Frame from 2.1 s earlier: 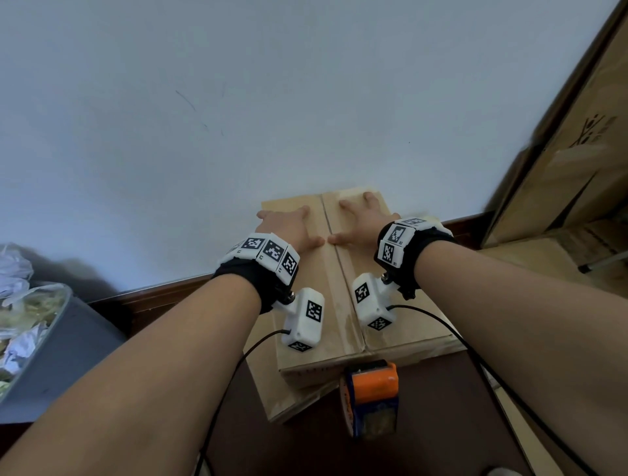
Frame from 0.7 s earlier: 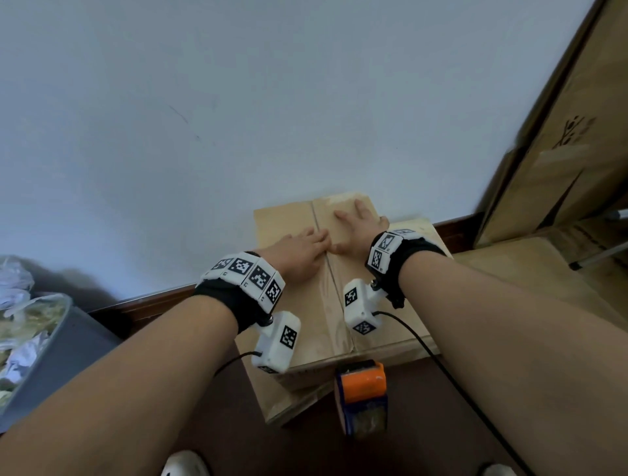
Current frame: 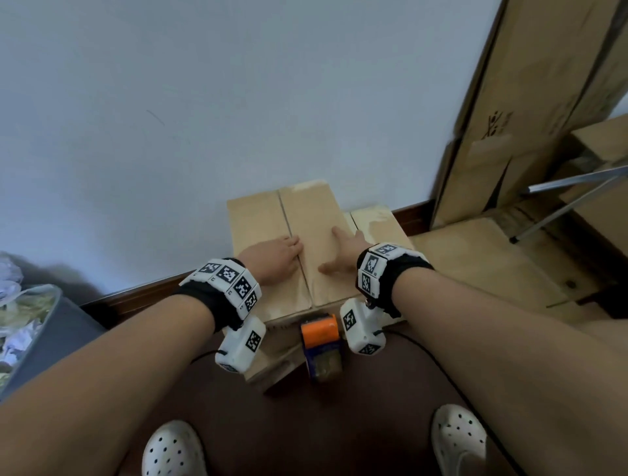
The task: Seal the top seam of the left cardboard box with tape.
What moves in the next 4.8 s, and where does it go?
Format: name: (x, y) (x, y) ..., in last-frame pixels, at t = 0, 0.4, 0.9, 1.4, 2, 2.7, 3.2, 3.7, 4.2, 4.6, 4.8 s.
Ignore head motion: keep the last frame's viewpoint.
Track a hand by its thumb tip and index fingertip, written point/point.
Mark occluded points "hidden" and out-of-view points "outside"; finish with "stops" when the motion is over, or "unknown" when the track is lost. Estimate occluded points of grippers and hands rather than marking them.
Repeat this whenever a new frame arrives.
orange and blue tape dispenser: (322, 346) (322, 346) (322, 346) (322, 346) (322, 346) (325, 358) (326, 357) (328, 362) (330, 369) (333, 384) (339, 417)
left hand: (298, 257)/(302, 238) (292, 279)/(310, 255) (296, 304)/(318, 270) (319, 304)/(322, 281) (308, 295)/(320, 279) (312, 303)/(321, 288) (307, 305)/(320, 287) (309, 300)/(321, 288) (307, 296)/(321, 286) stops
right hand: (320, 266)/(337, 229) (323, 271)/(339, 236) (332, 280)/(362, 245) (351, 292)/(375, 280) (304, 352)/(318, 359) (310, 343)/(319, 359) (307, 344)/(321, 359) (316, 346)/(326, 369) (312, 349)/(325, 373) (309, 373)/(329, 394) (316, 405)/(337, 425)

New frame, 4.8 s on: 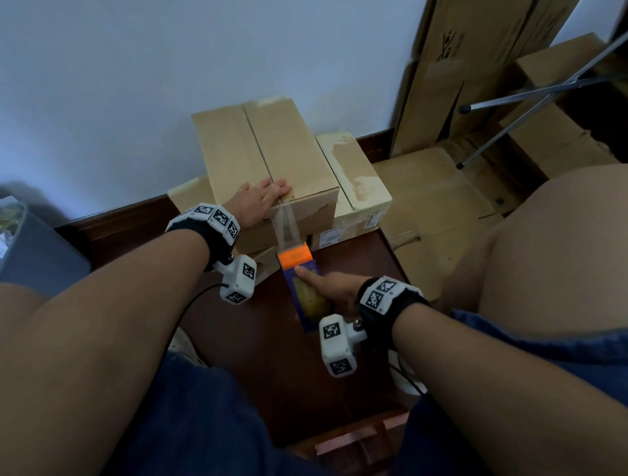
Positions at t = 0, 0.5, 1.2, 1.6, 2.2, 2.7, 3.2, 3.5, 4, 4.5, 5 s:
orange and blue tape dispenser: (306, 288) (302, 270) (339, 244) (339, 140) (293, 152) (293, 152) (294, 151) (292, 152) (298, 156) (295, 151) (295, 164)
left hand: (275, 191)/(288, 187) (281, 197)/(290, 186) (278, 198)/(290, 185) (270, 184)/(281, 180) (280, 219)/(293, 216) (282, 245)/(290, 248) (279, 205)/(279, 206) (282, 208)/(284, 185) (270, 218)/(281, 177) (226, 105)/(253, 127) (255, 132)/(257, 138)
right hand: (287, 268)/(305, 297) (289, 247)/(298, 274) (335, 231)/(345, 247) (331, 130)/(350, 150) (298, 160)/(300, 146) (301, 158)/(299, 150) (305, 164)/(300, 154) (304, 164)/(300, 154) (305, 168)/(308, 162) (279, 128)/(298, 162) (284, 139)/(307, 172)

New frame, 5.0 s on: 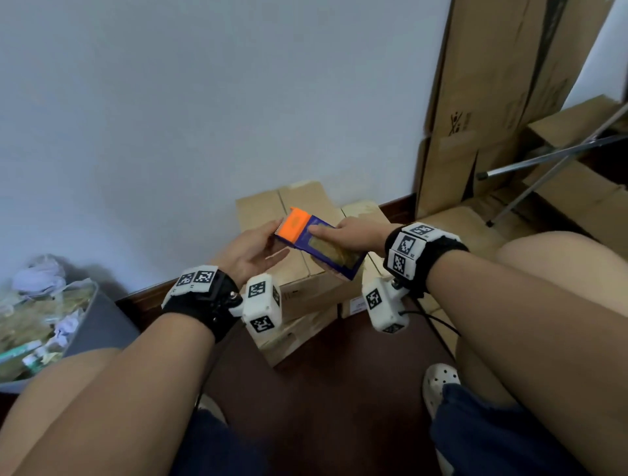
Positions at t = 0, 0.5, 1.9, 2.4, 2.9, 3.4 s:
orange and blue tape dispenser: (321, 243) (317, 252) (329, 282) (325, 281) (319, 280) (317, 280)
left hand: (285, 220)/(287, 225) (281, 229)/(280, 232) (255, 299)/(248, 294) (256, 302)/(249, 297) (255, 301)/(248, 298) (250, 301)/(249, 298)
right hand: (309, 226)/(332, 250) (304, 235)/(330, 257) (322, 281)/(346, 271) (318, 279)/(342, 272) (318, 271)/(335, 272) (315, 276)/(328, 271)

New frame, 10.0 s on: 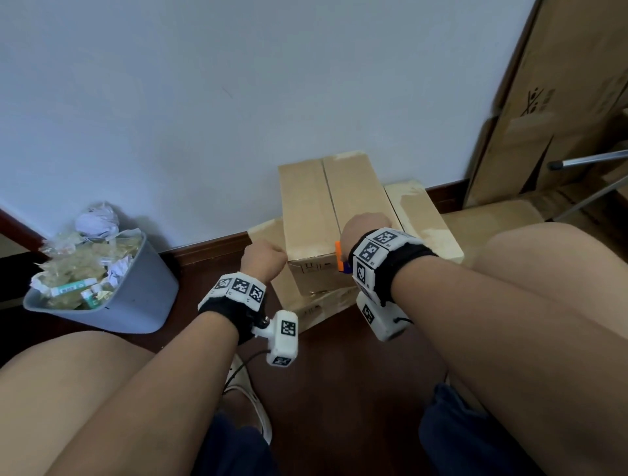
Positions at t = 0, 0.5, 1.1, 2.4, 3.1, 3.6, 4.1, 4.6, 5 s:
orange and blue tape dispenser: (344, 256) (344, 258) (346, 259) (343, 256) (350, 257) (340, 265) (350, 265) (356, 263) (371, 264)
left hand: (282, 258)/(286, 264) (285, 252)/(281, 258) (295, 268)/(285, 248) (288, 256)/(288, 268) (307, 253)/(324, 236) (297, 258)/(314, 243) (309, 255)/(317, 233) stops
right hand: (341, 243)/(350, 236) (342, 248)/(350, 242) (344, 260)/(369, 248) (338, 253)/(356, 248) (329, 267)/(365, 250) (327, 264)/(355, 259) (345, 270)/(371, 265) (350, 271)/(379, 263) (366, 273)/(397, 266)

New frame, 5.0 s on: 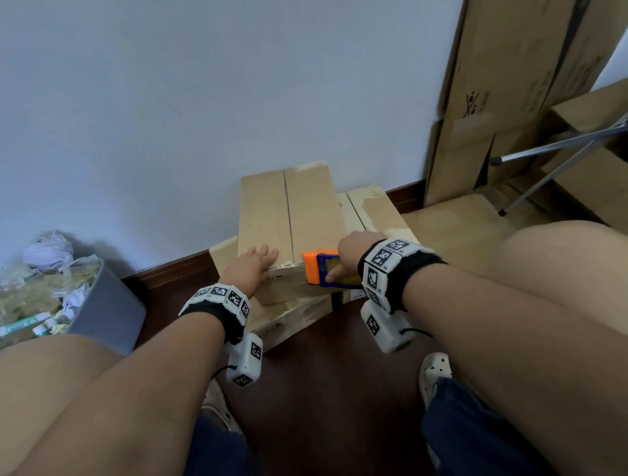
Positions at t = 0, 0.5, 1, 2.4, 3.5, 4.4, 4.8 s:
orange and blue tape dispenser: (330, 269) (381, 263) (380, 258) (375, 256) (393, 246) (377, 205) (295, 190)
left hand: (270, 269)/(277, 247) (272, 266)/(278, 247) (292, 271)/(279, 254) (342, 258)/(328, 250) (338, 261)/(326, 255) (340, 256)/(322, 254) (250, 237)/(243, 244)
right hand: (326, 278)/(355, 268) (376, 271)/(407, 264) (373, 265)/(396, 258) (373, 258)/(393, 258) (385, 251)/(404, 253) (367, 209)/(384, 223) (311, 197)/(305, 194)

